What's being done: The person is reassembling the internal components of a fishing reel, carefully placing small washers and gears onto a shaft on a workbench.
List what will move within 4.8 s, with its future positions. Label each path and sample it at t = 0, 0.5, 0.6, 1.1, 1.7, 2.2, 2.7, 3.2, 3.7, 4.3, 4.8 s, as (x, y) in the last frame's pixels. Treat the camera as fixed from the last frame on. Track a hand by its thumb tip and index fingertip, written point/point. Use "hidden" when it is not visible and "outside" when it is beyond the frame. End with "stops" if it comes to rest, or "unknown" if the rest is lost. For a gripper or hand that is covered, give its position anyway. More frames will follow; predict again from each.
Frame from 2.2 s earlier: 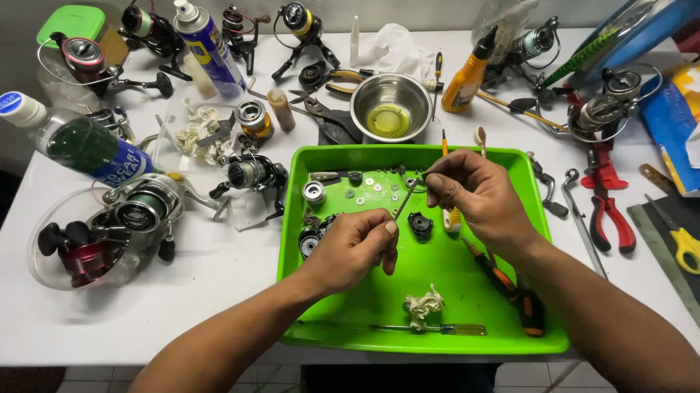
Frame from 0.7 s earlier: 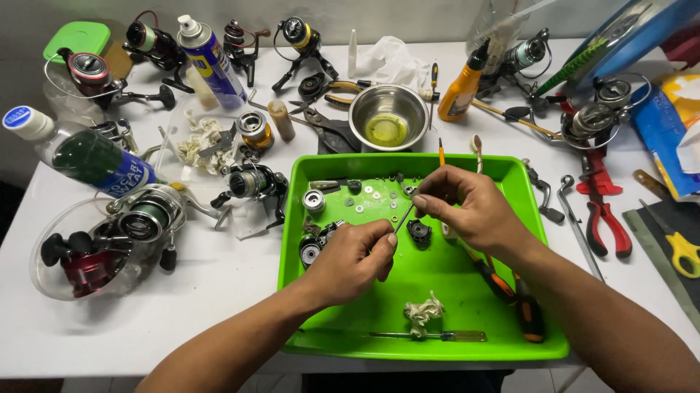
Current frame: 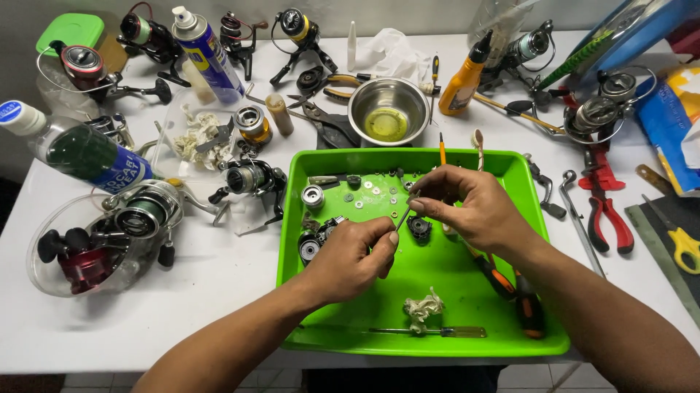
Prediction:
small gray sandpaper piece: (412, 200) (416, 193) (411, 198) (403, 214) (412, 202) (410, 204) (413, 198) (411, 211) (406, 221) (406, 225) (412, 207)
left hand: (395, 235)/(391, 262) (396, 235)/(392, 262) (396, 234)/(394, 260) (399, 232)/(402, 258) (403, 238)/(401, 257) (404, 238)/(407, 255) (403, 240)/(411, 260) (406, 245)/(407, 262) stops
right hand: (415, 207)/(412, 192) (420, 197)/(414, 190) (414, 204)/(412, 188) (407, 218)/(400, 205) (418, 206)/(408, 195) (411, 211)/(408, 164) (415, 202)/(413, 212) (408, 219)/(403, 217) (405, 228)/(402, 220) (402, 232)/(400, 221) (410, 212)/(402, 216)

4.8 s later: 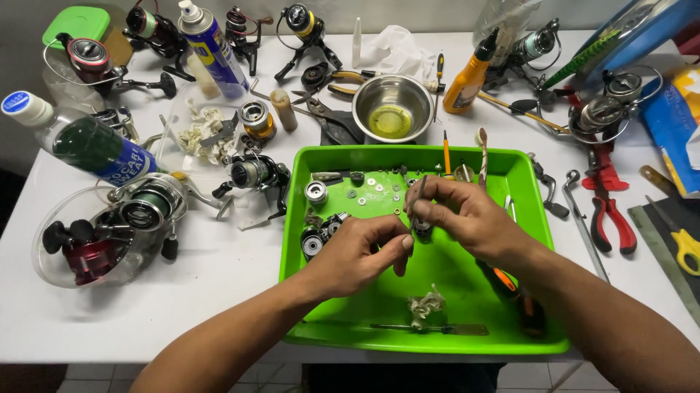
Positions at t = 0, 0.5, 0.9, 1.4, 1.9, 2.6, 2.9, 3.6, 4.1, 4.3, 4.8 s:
small gray sandpaper piece: (416, 203) (417, 201) (411, 221) (413, 210) (417, 205) (417, 200) (417, 200) (411, 218) (414, 213) (418, 201) (413, 218)
left hand: (412, 239)/(410, 255) (414, 241)/(415, 257) (416, 242)/(415, 255) (418, 243)/(417, 254) (414, 239)/(421, 259) (417, 248)/(422, 267) (419, 254)/(420, 271) (417, 249)/(418, 266) stops
right hand: (414, 208)/(405, 212) (416, 202)/(411, 215) (407, 224)/(401, 216) (413, 212)/(412, 219) (418, 204)/(418, 218) (417, 197)/(419, 219) (416, 198)/(422, 217) (410, 217)/(412, 217) (414, 210)/(414, 214) (418, 201)/(421, 216) (409, 221)/(409, 220)

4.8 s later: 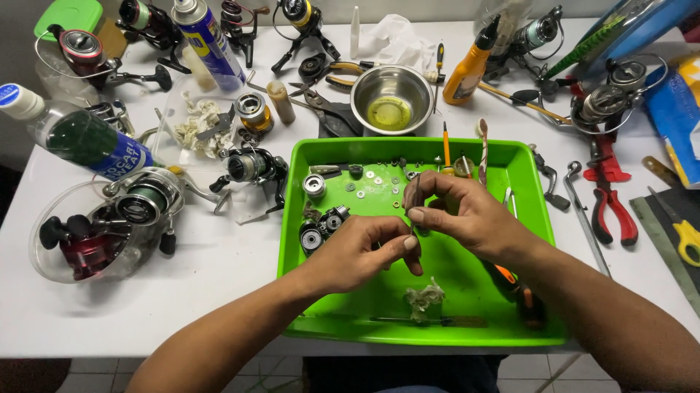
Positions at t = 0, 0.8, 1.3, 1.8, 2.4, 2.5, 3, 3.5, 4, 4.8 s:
thin metal reel shaft: (412, 228) (413, 229) (408, 223) (412, 228) (408, 228) (410, 229) (409, 231) (399, 212) (386, 193) (401, 207)
small gray sandpaper piece: (411, 211) (416, 190) (405, 211) (417, 186) (407, 210) (416, 191) (413, 195) hidden hidden (402, 207)
left hand: (416, 242)/(415, 257) (415, 246)/(418, 261) (407, 236)/(413, 257) (412, 245)/(416, 265) (409, 244)/(411, 265) (410, 247)/(415, 268) (410, 248)/(411, 271) (401, 228)/(407, 251) (387, 208)/(394, 231) (401, 220)/(404, 243)
right hand: (407, 214)/(408, 213) (417, 189)/(415, 210) (405, 217)/(406, 200) (419, 185)/(418, 200) (407, 212)/(411, 187) (416, 192)/(413, 183) (412, 202)/(412, 187) (413, 198)/(414, 195) (414, 256)/(402, 241) (409, 216)/(409, 195)

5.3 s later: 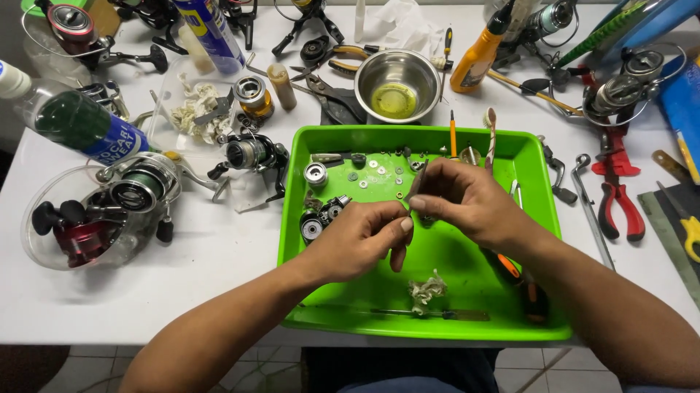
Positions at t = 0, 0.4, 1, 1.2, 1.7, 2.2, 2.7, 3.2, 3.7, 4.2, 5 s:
thin metal reel shaft: (410, 211) (412, 208) (413, 213) (414, 213) (416, 214) (415, 214) (414, 216) (415, 215) (414, 210) (416, 207) (399, 176)
small gray sandpaper piece: (411, 199) (421, 182) (422, 187) (419, 196) (429, 179) (422, 189) (421, 191) (424, 182) (413, 208) (417, 200) (430, 195)
left hand: (412, 223)/(411, 246) (412, 222)/(409, 246) (412, 225)/(409, 247) (412, 225)/(410, 247) (416, 224)/(413, 247) (417, 229)/(412, 250) (416, 231)/(412, 252) (416, 232)/(416, 250) (422, 228)/(414, 249) (419, 225)/(415, 249) (399, 198)/(397, 221)
right hand: (412, 206)/(409, 190) (423, 190)/(421, 158) (423, 191)/(424, 169) (416, 202)/(420, 171) (431, 177)/(429, 167) (420, 193)/(419, 173) (422, 194)/(422, 178) (425, 184)/(422, 173) (413, 212)/(413, 179) (416, 206)/(415, 178) (433, 172)/(430, 161)

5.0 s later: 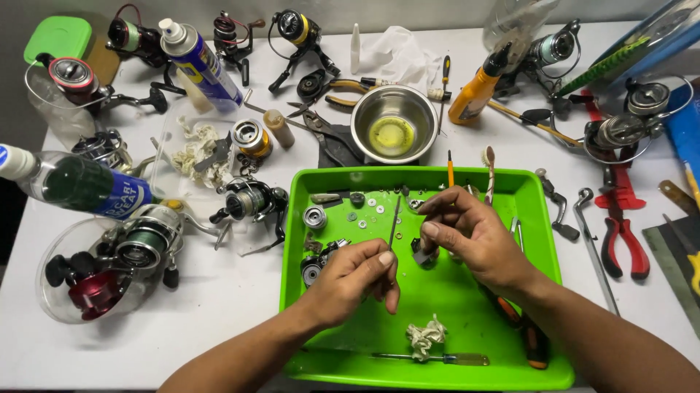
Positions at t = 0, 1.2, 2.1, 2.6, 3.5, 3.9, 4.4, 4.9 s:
thin metal reel shaft: (392, 235) (371, 221) (383, 267) (381, 248) (396, 245) (405, 270) (407, 274) (400, 260)
small gray sandpaper piece: (423, 252) (417, 247) (416, 269) (407, 271) (414, 255) (409, 259) (415, 248) (415, 259)
left hand: (392, 258)/(390, 280) (378, 237)/(399, 245) (389, 275)/(406, 274) (385, 259)/(400, 269) (394, 263)/(403, 286) (405, 284)/(406, 309) (406, 288)/(404, 315) (398, 272)/(397, 300)
right hand: (426, 230)/(423, 215) (421, 242)/(421, 232) (417, 263)/(414, 258) (407, 272)/(402, 263) (416, 252)/(411, 252) (409, 262)/(404, 255) (415, 252)/(410, 237) (413, 257)/(412, 246)

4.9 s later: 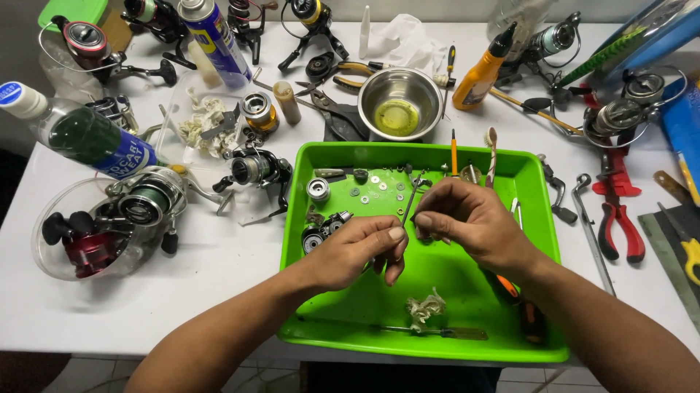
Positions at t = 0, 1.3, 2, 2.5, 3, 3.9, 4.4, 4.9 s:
thin metal reel shaft: (405, 218) (414, 234) (413, 233) (413, 234) (410, 234) (414, 240) stops
small gray sandpaper piece: (419, 222) (421, 206) (420, 205) (416, 219) (410, 229) (413, 224) (419, 213) (421, 207)
left hand: (402, 230)/(400, 259) (413, 247)/(412, 277) (412, 246)/(411, 275) (414, 247)/(413, 275) (412, 247)/(414, 277) (419, 257)/(415, 281) stops
right hand: (417, 219)/(416, 209) (423, 210)/(413, 208) (419, 211)/(411, 207) (416, 222)/(411, 209) (413, 233)/(408, 210) (415, 229)/(412, 216) (420, 215)/(412, 216) (421, 209)/(416, 214)

